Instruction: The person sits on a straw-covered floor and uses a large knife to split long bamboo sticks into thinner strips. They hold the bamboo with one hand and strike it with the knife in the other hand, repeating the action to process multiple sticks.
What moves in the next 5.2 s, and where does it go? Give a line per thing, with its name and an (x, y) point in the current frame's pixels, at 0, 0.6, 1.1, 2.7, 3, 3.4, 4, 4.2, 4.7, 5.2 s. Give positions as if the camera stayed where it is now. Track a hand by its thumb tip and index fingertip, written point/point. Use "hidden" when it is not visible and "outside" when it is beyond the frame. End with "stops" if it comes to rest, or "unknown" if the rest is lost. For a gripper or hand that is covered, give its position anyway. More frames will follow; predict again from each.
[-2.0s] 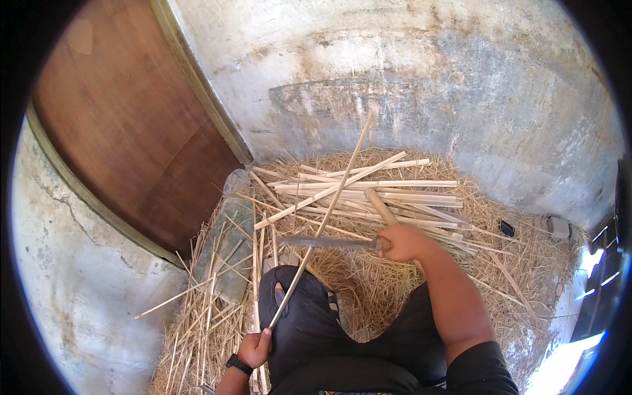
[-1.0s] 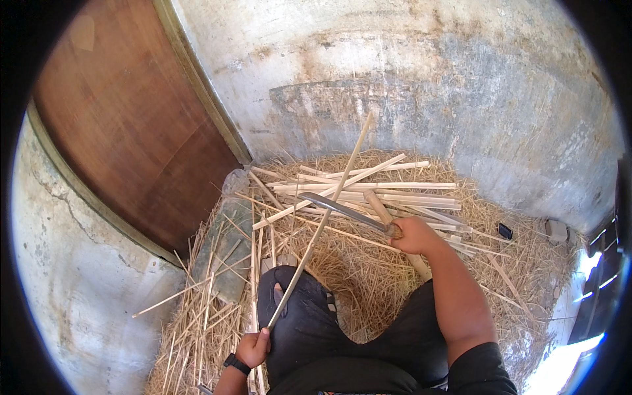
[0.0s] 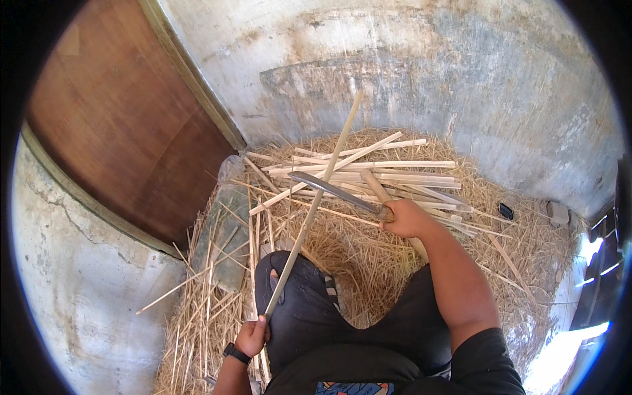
large knife with wooden handle: (344, 196) (341, 195) (341, 196) (355, 186) (324, 229) (343, 199) (331, 220) (328, 220) (327, 220) (340, 207)
right hand: (383, 226)/(387, 212) (379, 228)/(383, 212) (378, 229)/(383, 213) (392, 219)/(391, 209) (374, 242)/(373, 228) (386, 226)/(387, 216) (380, 238)/(377, 227) (376, 240)/(377, 229) (375, 237)/(374, 225) (386, 229)/(387, 215)

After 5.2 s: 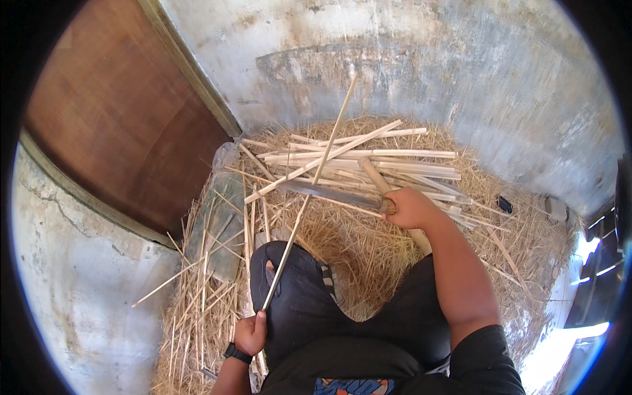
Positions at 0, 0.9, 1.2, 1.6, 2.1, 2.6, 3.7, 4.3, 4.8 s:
long thin bamboo strip: (309, 196) (326, 196) stops
large knife with wooden handle: (338, 196) (326, 224) (346, 187) (338, 207) (330, 213) (347, 186) (341, 184) stops
right hand: (385, 219)/(386, 205) (378, 236)/(375, 221) (385, 220)/(385, 206) (381, 227)/(381, 214) (377, 231)/(376, 218) (386, 216)/(388, 200) (379, 219)/(383, 201) (381, 216)/(384, 199) (384, 214)/(386, 201)

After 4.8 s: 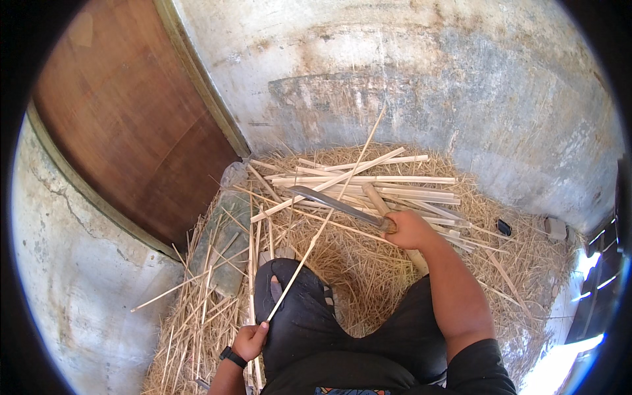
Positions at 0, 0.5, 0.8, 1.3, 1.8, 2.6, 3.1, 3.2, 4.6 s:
large knife with wooden handle: (345, 208) (340, 216) (340, 216) (338, 215) (338, 217) (343, 222) (356, 207) (378, 180) (324, 252)
right hand: (384, 236)/(387, 224) (383, 241)/(386, 228) (383, 242)/(385, 227) (378, 243)/(379, 227) (376, 243)/(380, 230) (389, 240)/(390, 228) (398, 233)/(399, 219) (406, 218)/(410, 207) (376, 259)/(372, 247)

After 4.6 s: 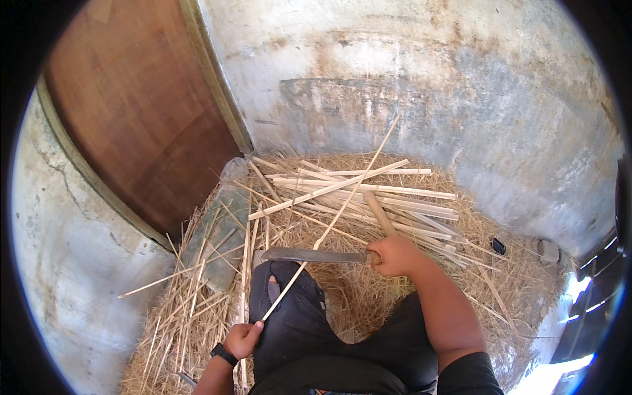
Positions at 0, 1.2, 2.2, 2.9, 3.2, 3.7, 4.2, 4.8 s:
large knife with wooden handle: (324, 256) (332, 248) (357, 210) (345, 226) stops
right hand: (375, 267)/(371, 255) (380, 262)/(378, 250) (389, 246)/(392, 230) (384, 252)/(387, 238) (384, 251)/(388, 237) (381, 252)/(384, 236) stops

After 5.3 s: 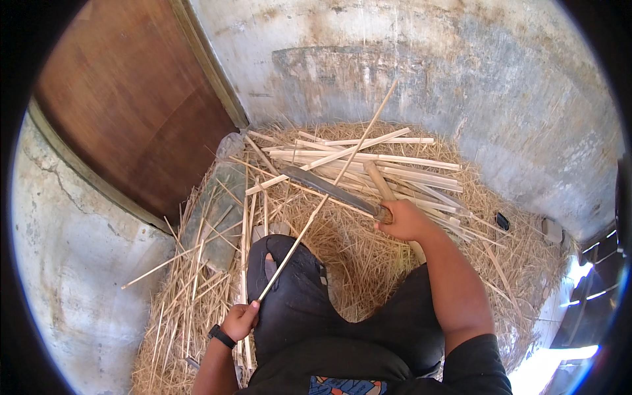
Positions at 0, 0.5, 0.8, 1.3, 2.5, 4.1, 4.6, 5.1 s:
long thin bamboo strip: (331, 190) (330, 190) (331, 189) (332, 194) (339, 194) (333, 192) (329, 197) (343, 215)
large knife with wooden handle: (338, 193) (336, 193) (348, 182) (346, 197) (370, 163) (352, 174) (349, 170) (357, 168)
left hand: (256, 302)/(254, 325) (256, 304)/(254, 326) (256, 302)/(253, 325) (260, 306)/(254, 326) (261, 304)/(254, 324) (265, 306)/(260, 321) (269, 308)/(258, 323) (257, 316)/(252, 336)
right hand: (377, 227)/(382, 210) (376, 228)/(380, 209) (386, 215)/(391, 198) (386, 228)/(387, 215) (398, 204)/(399, 192) (387, 220)/(387, 207) (385, 212)/(382, 198) (393, 209)/(395, 198)

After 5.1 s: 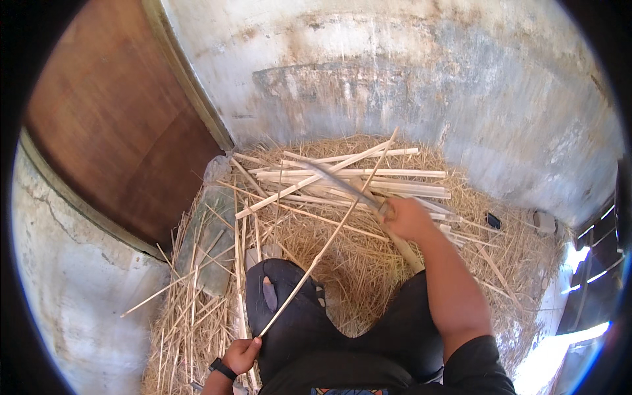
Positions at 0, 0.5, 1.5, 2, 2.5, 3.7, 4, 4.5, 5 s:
long thin bamboo strip: (335, 233) (335, 221) (326, 218) stops
large knife with wooden handle: (346, 187) (363, 171) (345, 187) (319, 235) (306, 262) (314, 242) (346, 187) (317, 229) (325, 217)
right hand: (384, 224)/(385, 213) (386, 217)/(389, 207) (380, 226)/(379, 214) (368, 241)/(365, 231) (363, 253)/(358, 243) (367, 247)/(361, 233) (379, 225)/(380, 209) (364, 244)/(362, 230) (369, 239)/(369, 224)

